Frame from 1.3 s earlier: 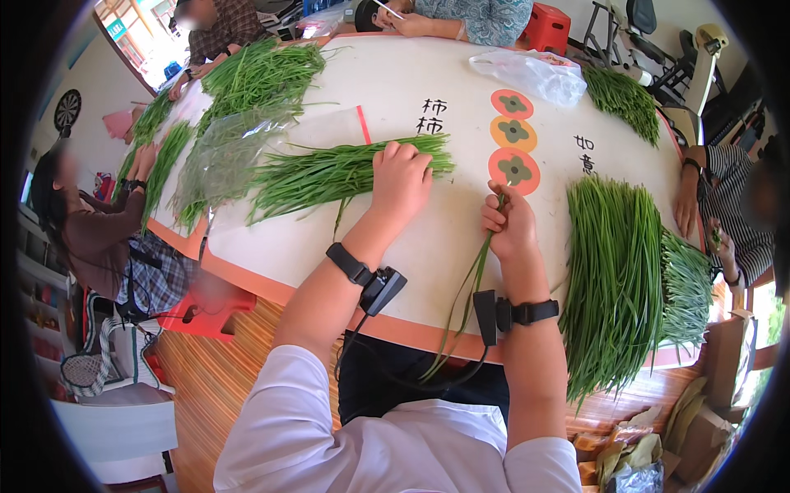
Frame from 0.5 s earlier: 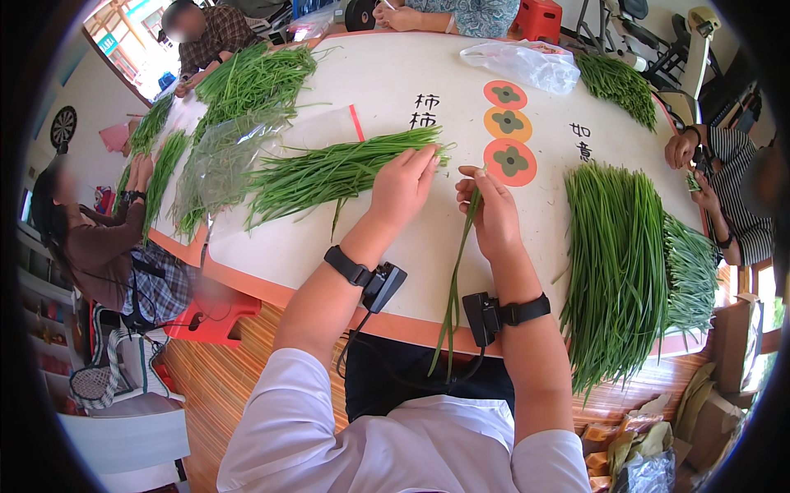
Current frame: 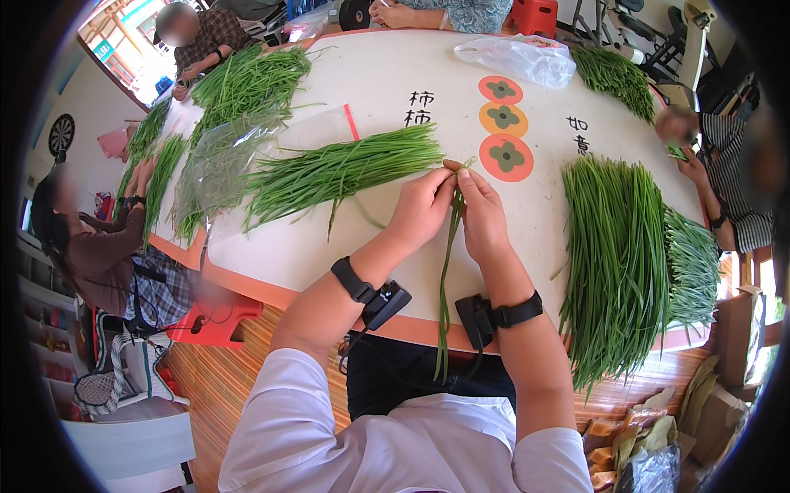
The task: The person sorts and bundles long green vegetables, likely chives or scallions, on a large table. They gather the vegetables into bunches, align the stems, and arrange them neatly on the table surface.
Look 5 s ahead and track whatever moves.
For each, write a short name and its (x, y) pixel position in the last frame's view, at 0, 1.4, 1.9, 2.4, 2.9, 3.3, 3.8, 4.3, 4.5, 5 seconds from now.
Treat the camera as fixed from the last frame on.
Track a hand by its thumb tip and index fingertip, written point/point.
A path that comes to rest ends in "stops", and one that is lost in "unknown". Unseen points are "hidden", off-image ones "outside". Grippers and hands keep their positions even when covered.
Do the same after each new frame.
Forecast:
small bunch of green chives: (451, 240) (482, 248) (479, 251) (476, 251) (472, 252) (447, 249) (442, 252) (447, 257) (477, 231) (493, 258)
left hand: (453, 183)/(453, 180) (419, 167)/(419, 163) (420, 167)/(420, 162) (414, 174)/(414, 170) (421, 173)/(420, 167) (442, 176)/(440, 168) (452, 183)/(453, 171) (467, 205)/(458, 168) (478, 231)/(471, 219) (413, 191)/(394, 207)
right hand: (464, 170)/(445, 165) (504, 170)/(497, 171) (501, 172)/(494, 173) unknown

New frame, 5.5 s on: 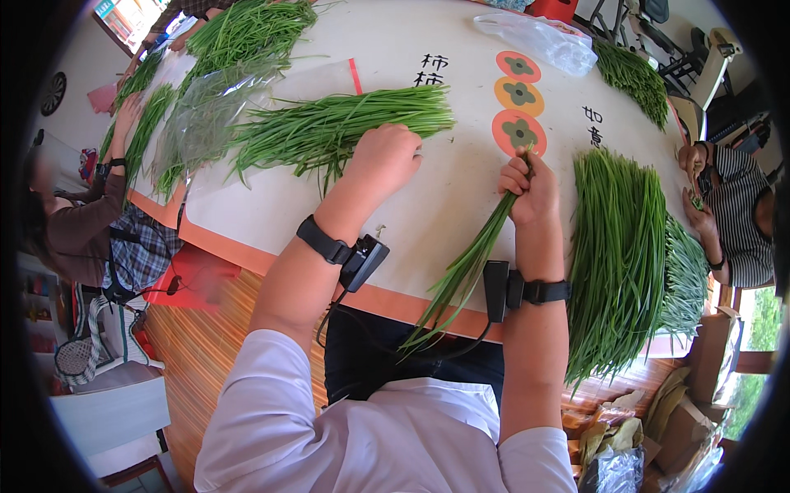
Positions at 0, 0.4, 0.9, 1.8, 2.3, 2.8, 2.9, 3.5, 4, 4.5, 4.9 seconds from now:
small bunch of green chives: (488, 240) (483, 239) (482, 238) (479, 238) (461, 238) (446, 241) (446, 242) (472, 213) (454, 242) (521, 162) (464, 241)
left hand: (413, 155)/(408, 152) (409, 143)/(406, 137) (402, 143)/(398, 143) (411, 147)/(411, 141) (457, 150)/(456, 151) (469, 159)/(474, 156) (469, 161)/(476, 155) (531, 353)/(542, 368) (579, 420)/(597, 414) (558, 258)/(574, 238) (421, 145)/(420, 137)
right hand: (529, 150)/(522, 150) (525, 150)/(516, 149) (525, 150)/(517, 150) (524, 149)/(518, 150) (500, 139)/(485, 145) (480, 143)/(464, 150) (481, 143)/(465, 149) (506, 146)/(496, 157) (501, 149)/(493, 158) (512, 149)/(508, 163) (509, 149)/(506, 168)

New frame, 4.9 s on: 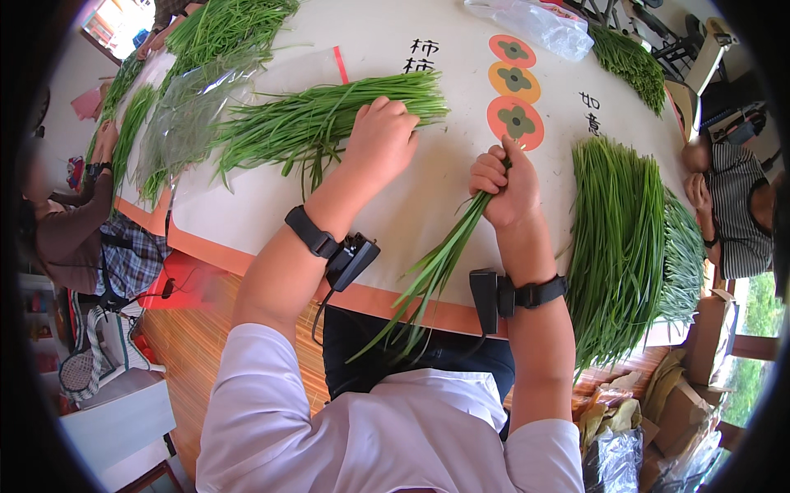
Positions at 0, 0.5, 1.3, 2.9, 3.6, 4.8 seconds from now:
small bunch of green chives: (459, 234) (466, 245) (448, 242) (473, 246) (475, 245) (494, 224)
left hand: (411, 135)/(410, 127) (405, 126)/(402, 126) (460, 170)/(469, 153) (400, 141)/(403, 121) (406, 132)/(404, 127) (433, 148)/(433, 146)
right hand: (504, 138)/(501, 157) (499, 152)/(492, 167) (489, 152)/(473, 159) (498, 157)/(490, 163) (500, 157)/(493, 163) (563, 148)/(558, 154)

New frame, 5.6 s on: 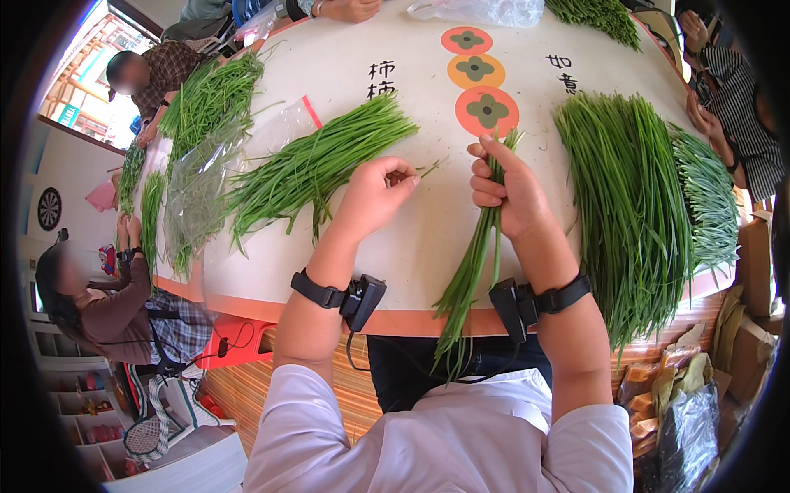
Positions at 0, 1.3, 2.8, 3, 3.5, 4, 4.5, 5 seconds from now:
small bunch of green chives: (479, 246) (464, 244) (476, 248) (470, 250) (460, 251) stops
left hand: (415, 182)/(414, 184) (385, 170)/(387, 163) (392, 180)/(391, 175) (402, 171)/(400, 167) (442, 179)/(449, 179) (383, 159)/(383, 146) (386, 156)/(389, 144) (382, 156)/(387, 139)
right hand: (483, 139)/(472, 152) (465, 151)/(461, 165) (460, 155)/(458, 169) (452, 158)/(454, 172) (447, 158)/(448, 173) (472, 147)/(470, 166) (470, 149)/(468, 166) unknown

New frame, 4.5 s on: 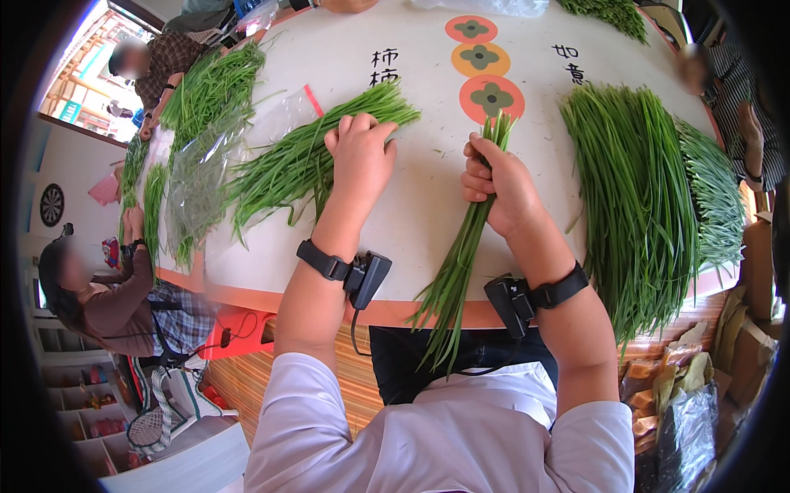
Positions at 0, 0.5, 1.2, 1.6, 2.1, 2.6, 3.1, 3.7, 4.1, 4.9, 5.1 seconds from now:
small bunch of green chives: (467, 237) (467, 238) (467, 239) (455, 240) (472, 218) (515, 211) (500, 216) (496, 220) (490, 222) (458, 233) (458, 233)
left hand: (390, 145)/(393, 132) (385, 144)/(391, 127) (396, 137)/(395, 127) (443, 161)/(444, 144) (456, 184)/(454, 175) (366, 146)/(356, 149) (331, 155)/(335, 147) (385, 143)/(392, 131) (384, 139)/(384, 133) (448, 171)/(448, 156) (450, 170)/(451, 155)

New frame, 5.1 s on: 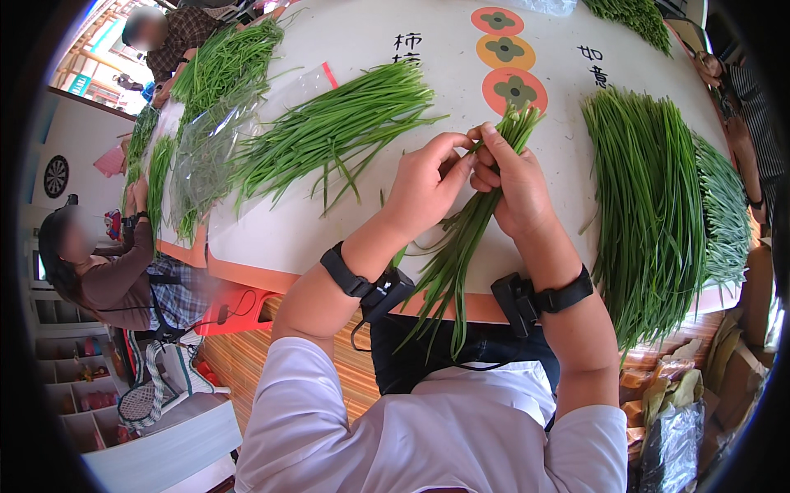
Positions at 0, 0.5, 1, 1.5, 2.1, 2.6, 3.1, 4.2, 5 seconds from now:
small bunch of green chives: (473, 224) (496, 206) (490, 221) (468, 229) (508, 177) (552, 214) (569, 225) (521, 218) (468, 229)
left hand: (470, 159)/(472, 144) (417, 134)/(416, 120) (409, 130)/(410, 118) (459, 147)/(457, 132) (439, 137)/(433, 133) (473, 168)/(481, 153) (457, 225)/(457, 251) (407, 122)/(402, 117) (468, 142)/(471, 140)
right hand: (491, 124)/(475, 141) (554, 113)/(546, 126) (517, 121)/(512, 135) (474, 134)/(468, 138) (578, 105)/(564, 104) (597, 102)/(595, 104) (634, 106)/(640, 117) (570, 103)/(562, 107) (480, 135)/(469, 135)

